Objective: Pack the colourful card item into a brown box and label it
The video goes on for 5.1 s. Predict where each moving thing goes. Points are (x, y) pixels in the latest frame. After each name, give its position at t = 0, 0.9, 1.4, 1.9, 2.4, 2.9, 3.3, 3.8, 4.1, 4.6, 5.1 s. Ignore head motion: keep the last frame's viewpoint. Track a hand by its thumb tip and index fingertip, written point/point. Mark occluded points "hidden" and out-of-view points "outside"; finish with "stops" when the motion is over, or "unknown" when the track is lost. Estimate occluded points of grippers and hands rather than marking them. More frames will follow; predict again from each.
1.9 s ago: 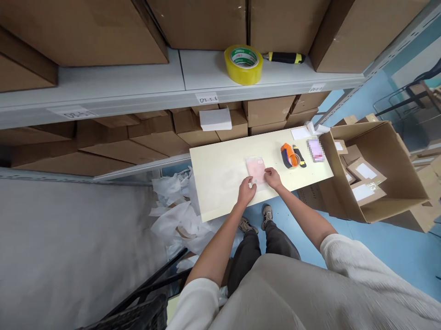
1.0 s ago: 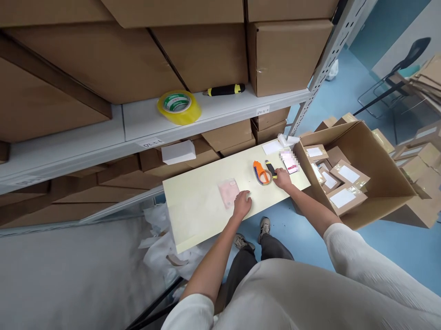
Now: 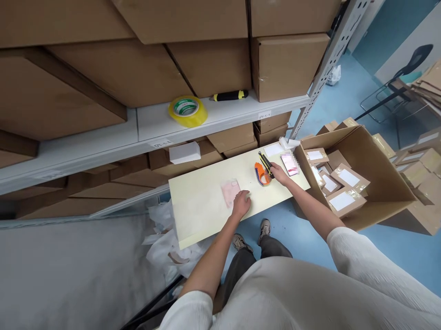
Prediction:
black and yellow utility knife: (266, 165) (222, 197) (215, 200) (208, 202) (207, 203) (208, 205) (209, 210) (210, 215) (211, 218) (213, 224) (214, 230)
left hand: (247, 199)/(250, 193) (208, 213)/(209, 204) (209, 208)/(209, 197) (210, 211)/(205, 196) (210, 213)/(206, 196) (210, 215)/(207, 197) (209, 215)/(206, 198) (206, 218)/(207, 207) (209, 222)/(208, 207) (210, 224)/(207, 209) (209, 227)/(208, 213)
right hand: (268, 169)/(265, 166) (225, 199)/(227, 201) unknown

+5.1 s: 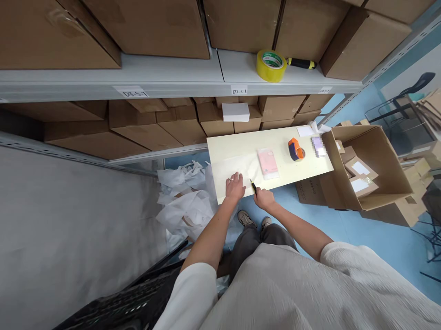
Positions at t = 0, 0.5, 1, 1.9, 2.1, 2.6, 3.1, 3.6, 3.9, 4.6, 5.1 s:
black and yellow utility knife: (254, 187) (256, 192) (258, 195) (268, 170) (272, 165) (287, 151) (317, 91) (299, 73) (306, 74) stops
left hand: (243, 186)/(242, 174) (243, 186)/(242, 174) (243, 187)/(242, 178) (240, 184)/(240, 180) (239, 183)/(239, 179) (240, 181)/(238, 177) (242, 182)/(238, 179) (243, 183)/(239, 179) (239, 180)/(238, 177) (242, 169)/(235, 159) (237, 171)/(230, 161)
right hand: (256, 195)/(258, 192) (258, 199)/(259, 197) (260, 202)/(261, 200) (270, 173)/(267, 176) (272, 168)/(269, 170) (288, 153)/(284, 152) (316, 98)/(312, 93) (307, 80)/(299, 76) (281, 127)/(273, 126) (252, 168)/(250, 158) (252, 168)/(250, 157)

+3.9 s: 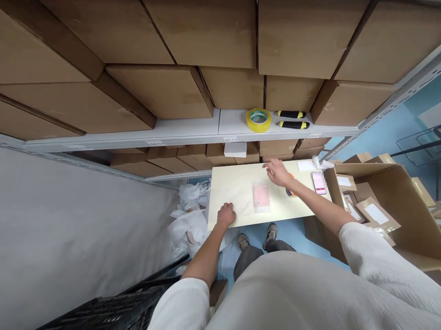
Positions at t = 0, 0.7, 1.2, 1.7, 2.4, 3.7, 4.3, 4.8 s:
translucent white foam sheet: (227, 202) (227, 202) (223, 205) (222, 206) (203, 212) (195, 221) (194, 227) (194, 227)
left hand: (232, 212)/(233, 207) (238, 200)/(234, 189) (232, 201)/(229, 191) (229, 202)/(225, 193) (195, 212)/(198, 210) (179, 230)/(182, 223) (227, 205)/(230, 198) (255, 203)/(259, 198)
right hand: (269, 169)/(263, 167) (247, 200)/(247, 189) (247, 200)/(247, 189) (247, 200)/(246, 189) (226, 213)/(221, 206) (201, 222)/(196, 218) (240, 204)/(237, 200) (269, 199)/(267, 195)

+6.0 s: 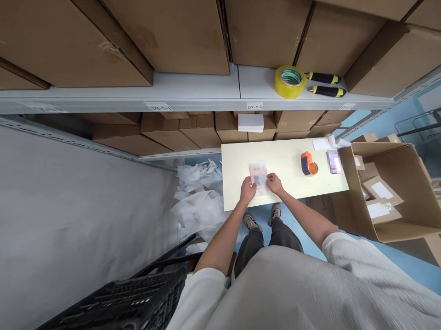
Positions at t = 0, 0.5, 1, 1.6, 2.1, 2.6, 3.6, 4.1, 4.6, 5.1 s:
pink card item in translucent wrap: (258, 176) (258, 174) (239, 164) (230, 158) (231, 159) (239, 163) stops
left hand: (253, 184)/(252, 178) (254, 183)/(254, 176) (236, 176)/(236, 168) (233, 174)/(233, 165) (237, 176)/(235, 168) (251, 195)/(247, 184) outside outside outside outside
right hand: (269, 180)/(267, 177) (267, 180)/(265, 177) (249, 169)/(248, 165) (242, 164)/(238, 161) (252, 169)/(247, 166) (266, 182)/(260, 179) outside outside outside outside

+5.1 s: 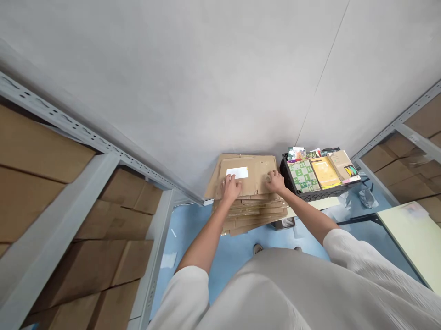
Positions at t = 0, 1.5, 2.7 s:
brown cardboard box with white label: (247, 175) (339, 182) (439, 238)
left hand: (239, 182)/(235, 175) (326, 188)/(320, 173) (423, 226)/(421, 213)
right hand: (266, 181)/(268, 175) (368, 205)/(375, 195) outside

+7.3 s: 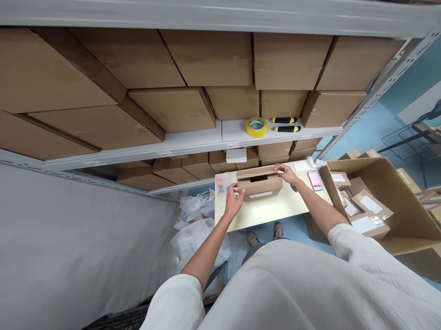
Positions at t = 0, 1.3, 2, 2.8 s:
left hand: (243, 189)/(239, 183) (247, 193)/(247, 184) (246, 194)/(244, 185) (247, 194)/(252, 189)
right hand: (278, 174)/(272, 168) (279, 179)/(277, 176) (275, 181)/(272, 177) (292, 188)/(292, 186)

